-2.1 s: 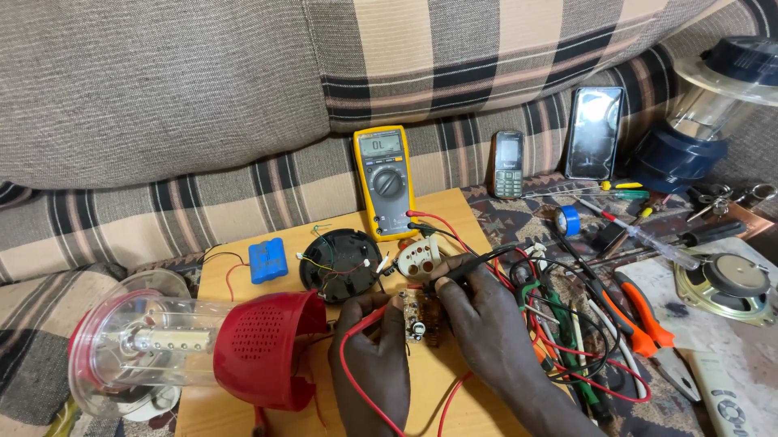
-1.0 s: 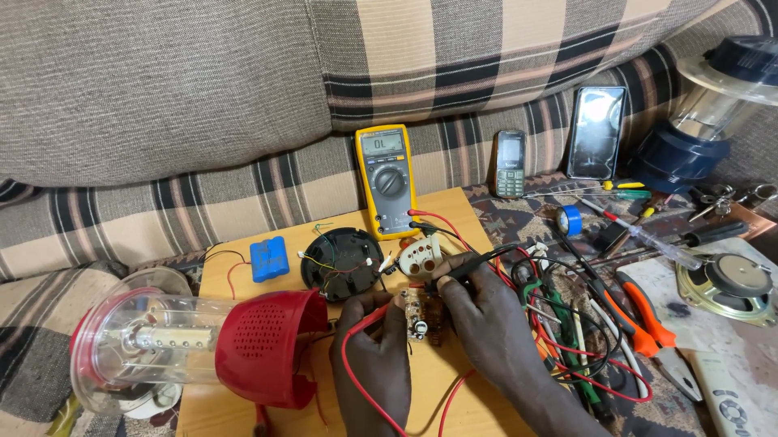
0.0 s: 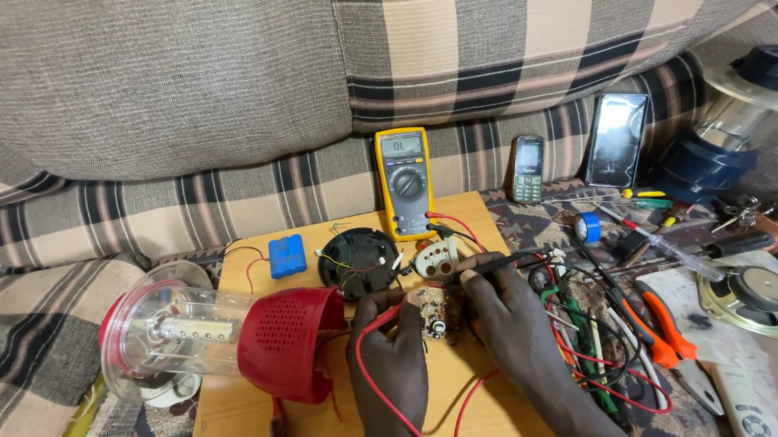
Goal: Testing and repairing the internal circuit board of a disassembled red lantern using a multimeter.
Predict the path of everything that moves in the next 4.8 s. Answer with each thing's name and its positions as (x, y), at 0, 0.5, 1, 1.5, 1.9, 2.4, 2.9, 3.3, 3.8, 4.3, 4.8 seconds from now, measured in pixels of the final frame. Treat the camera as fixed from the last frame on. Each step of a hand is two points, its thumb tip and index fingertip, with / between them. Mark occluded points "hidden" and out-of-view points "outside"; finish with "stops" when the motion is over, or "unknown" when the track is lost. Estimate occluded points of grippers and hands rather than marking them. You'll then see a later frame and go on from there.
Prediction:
brown circuit board: (434, 312) (435, 314) (435, 316) (435, 316) (435, 316) (435, 316) (427, 325) (394, 331) (379, 346) (375, 346) (387, 340)
red multimeter probe: (384, 317) (376, 316) (366, 316) (374, 318) (421, 376) (425, 396) stops
black multimeter probe: (489, 267) (495, 259) (504, 255) (514, 259) (525, 262) hidden hidden hidden hidden hidden hidden
orange-handled side cutters: hidden (484, 331) (484, 331) (484, 331) (484, 331) (484, 331) (484, 331) (484, 331) (483, 333) (489, 362) (483, 357)
left hand: (408, 297)/(408, 300) (401, 292)/(400, 299) (392, 292)/(391, 302) (400, 302)/(393, 301) (391, 384)/(417, 382) (392, 331)/(391, 314) (397, 327)/(386, 310) (377, 334)/(361, 313) (382, 328)/(361, 302) (388, 325)/(363, 298) (397, 321)/(370, 292)
right hand: (470, 272)/(458, 272) (475, 264)/(464, 257) (481, 261)/(472, 258) (487, 260)/(477, 277) (510, 265)/(515, 303) (463, 300)/(452, 283) (444, 316)/(439, 293) (478, 275)/(468, 271) (479, 277)/(470, 273) (471, 278)/(463, 271) (468, 280)/(462, 272)

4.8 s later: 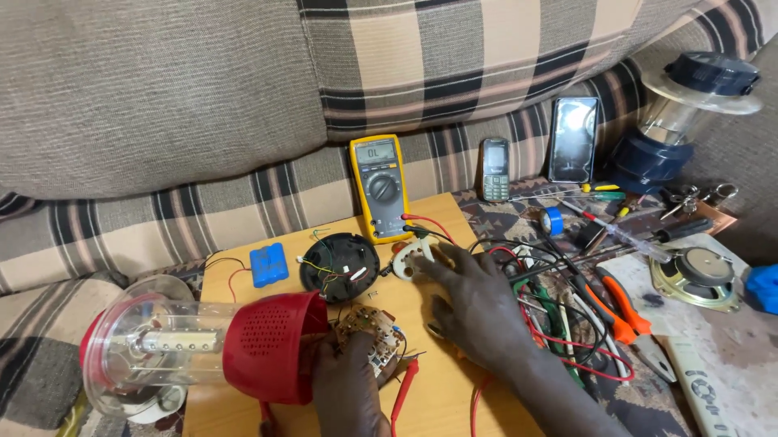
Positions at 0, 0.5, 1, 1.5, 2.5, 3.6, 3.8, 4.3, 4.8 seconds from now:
brown circuit board: (370, 337) (368, 335) (371, 334) (367, 324) (376, 303) (392, 305) stops
white plastic plate with holes: (413, 259) (432, 285) hidden hidden (448, 277) (448, 277) (448, 277) (448, 277) hidden
small black knob with metal center: (384, 272) (384, 272) (384, 272) (385, 270) (404, 310) (403, 302) hidden hidden hidden
left hand: (378, 318)/(351, 293) (377, 317)/(349, 293) (381, 320)/(351, 292) (381, 329)/(349, 301) (385, 332)/(361, 294) (400, 337)/(384, 297) (398, 336)/(385, 297) (401, 340)/(391, 299) (390, 338)/(386, 300)
right hand: (444, 277)/(438, 269) (448, 271)/(442, 263) (428, 279)/(424, 269) (397, 258)/(394, 248) (409, 323)/(395, 306) (408, 312)/(401, 300) (405, 313)/(402, 303) (408, 309)/(409, 307) (406, 305)/(403, 302)

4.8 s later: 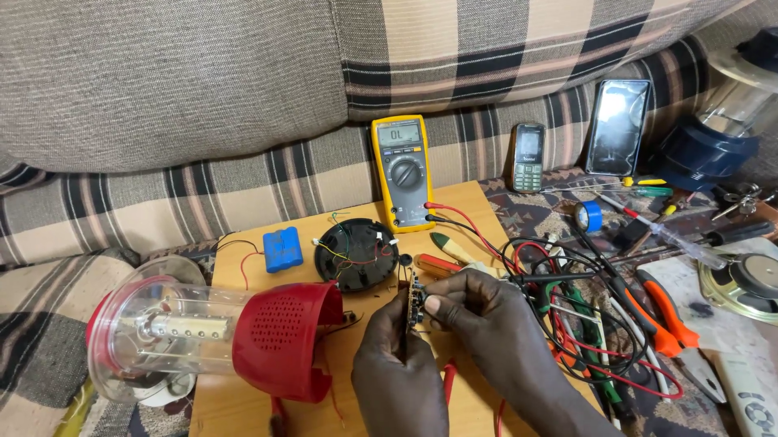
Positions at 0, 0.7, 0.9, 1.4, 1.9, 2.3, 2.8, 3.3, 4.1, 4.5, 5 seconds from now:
brown circuit board: (415, 303) (413, 304) (411, 304) (411, 305) (412, 305) (408, 303) (414, 306) (408, 303) (394, 318) (396, 326) (394, 317)
left hand: (410, 335)/(406, 294) (411, 337)/(406, 295) (411, 333)/(405, 297) (412, 332)/(404, 296) (413, 334)/(409, 297) (409, 333)/(403, 294) (413, 331)/(410, 298) (410, 332)/(399, 292) (402, 320)/(391, 287) (402, 321)/(393, 289) (375, 321)/(370, 313)
right hand: (429, 301)/(425, 297) (430, 301)/(423, 293) (428, 302)/(420, 293) (424, 303)/(420, 299) (424, 305)/(424, 303) (423, 304)/(421, 298) (425, 304)/(424, 304) (428, 299)/(424, 288) (461, 270)/(452, 262) (471, 263)/(462, 259) (494, 247)/(483, 247)

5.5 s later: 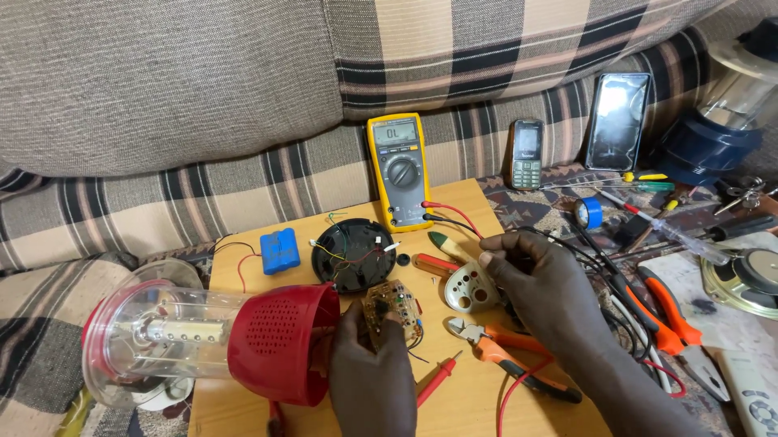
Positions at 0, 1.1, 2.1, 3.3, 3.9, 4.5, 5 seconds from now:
brown circuit board: (393, 314) hidden hidden hidden (389, 297) (389, 297) hidden
white plastic plate with holes: (470, 289) (421, 282) (401, 331) (399, 332) (382, 340) (378, 335) (373, 331)
round black button cap: (404, 259) (404, 259) (404, 259) (404, 259) (404, 259) (406, 256) (403, 283)
small black knob with metal center: hidden hidden hidden hidden (387, 340) (375, 317) (373, 311)
left hand: (385, 315)/(364, 306) (403, 294)/(409, 277) (363, 290)/(409, 278) (378, 295)/(398, 285) (373, 319)/(379, 298) (336, 306)/(378, 295) (340, 299)/(380, 290)
right hand: (485, 242)/(481, 240) (443, 276)/(441, 262) (412, 321)/(414, 304) (448, 276)/(444, 267) (434, 291)/(418, 260) (405, 270)/(403, 248) (419, 270)/(425, 270)

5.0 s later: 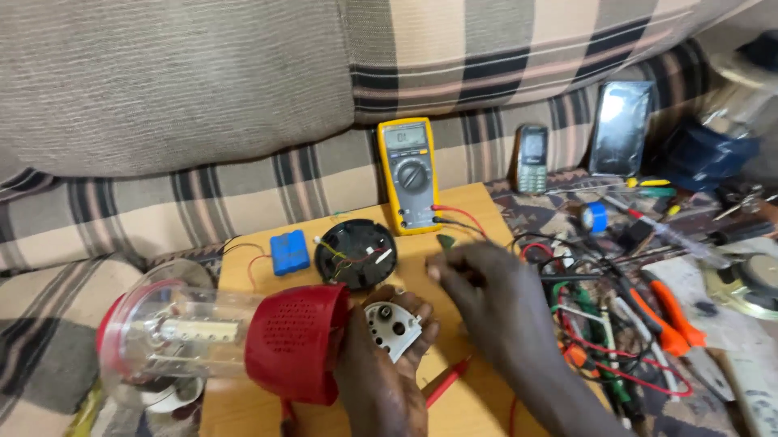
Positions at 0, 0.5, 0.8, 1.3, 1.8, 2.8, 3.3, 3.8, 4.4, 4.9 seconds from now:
white plastic plate with holes: (391, 330) (405, 325) (404, 325) (404, 323) (410, 325) (415, 324) (425, 321) (427, 322) (432, 325) (425, 324)
round black button cap: (415, 285) (413, 320) (413, 322) (413, 324) (432, 296) (447, 292) (426, 317) stops
small black knob with metal center: (385, 312) (401, 307) (403, 307) (404, 307) (403, 309) (401, 305) hidden hidden hidden hidden
left hand: (354, 300)/(392, 291) (368, 296)/(411, 286) (369, 296)/(416, 287) (369, 294)/(416, 287) (376, 289)/(409, 286) (381, 288)/(399, 279) (400, 287)/(405, 283) (404, 287)/(413, 284) (404, 285)/(423, 287) (403, 290)/(411, 282)
right hand: (432, 272)/(436, 271) (421, 326)/(419, 315) (422, 331)/(420, 326) (422, 334)/(410, 317) (442, 308)/(440, 296) (452, 304)/(449, 299) (442, 311)/(431, 307) (441, 295)/(426, 286) (446, 289)/(439, 286) (430, 326)/(428, 294)

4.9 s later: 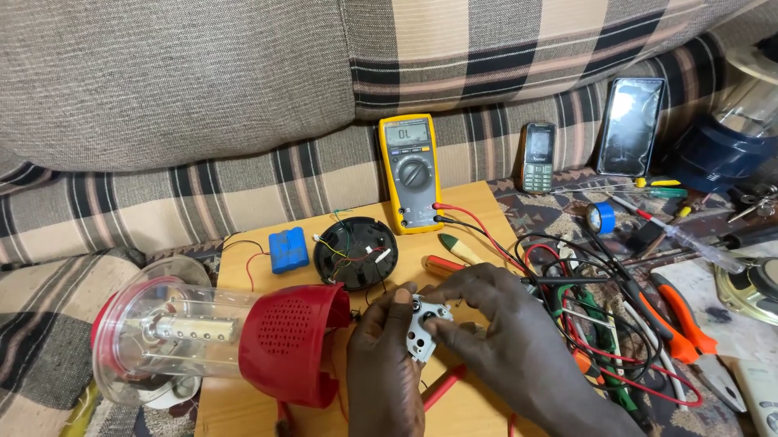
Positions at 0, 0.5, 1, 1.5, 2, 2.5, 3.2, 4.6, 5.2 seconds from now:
white plastic plate with holes: (425, 327) (414, 318) (423, 318) (416, 320) (387, 319) (391, 318) (414, 321) (434, 294) (431, 285)
round black button cap: (428, 319) (415, 306) (433, 310) (417, 309) hidden hidden hidden (432, 279) hidden
left hand: (403, 292)/(411, 283) (389, 290)/(391, 276) (414, 291)/(417, 279) (388, 292)/(400, 283) (389, 304)/(412, 285) (374, 293)/(405, 278) (390, 283)/(407, 278) (354, 296)/(381, 292) (361, 318)/(366, 309)
right hand: (430, 329)/(429, 296) (458, 288)/(435, 293) (434, 306)/(435, 306) (431, 311)/(420, 296) (405, 351)/(398, 312) (408, 327)/(393, 310) (431, 305)/(430, 297) (464, 281)/(464, 291) (441, 310)/(435, 308)

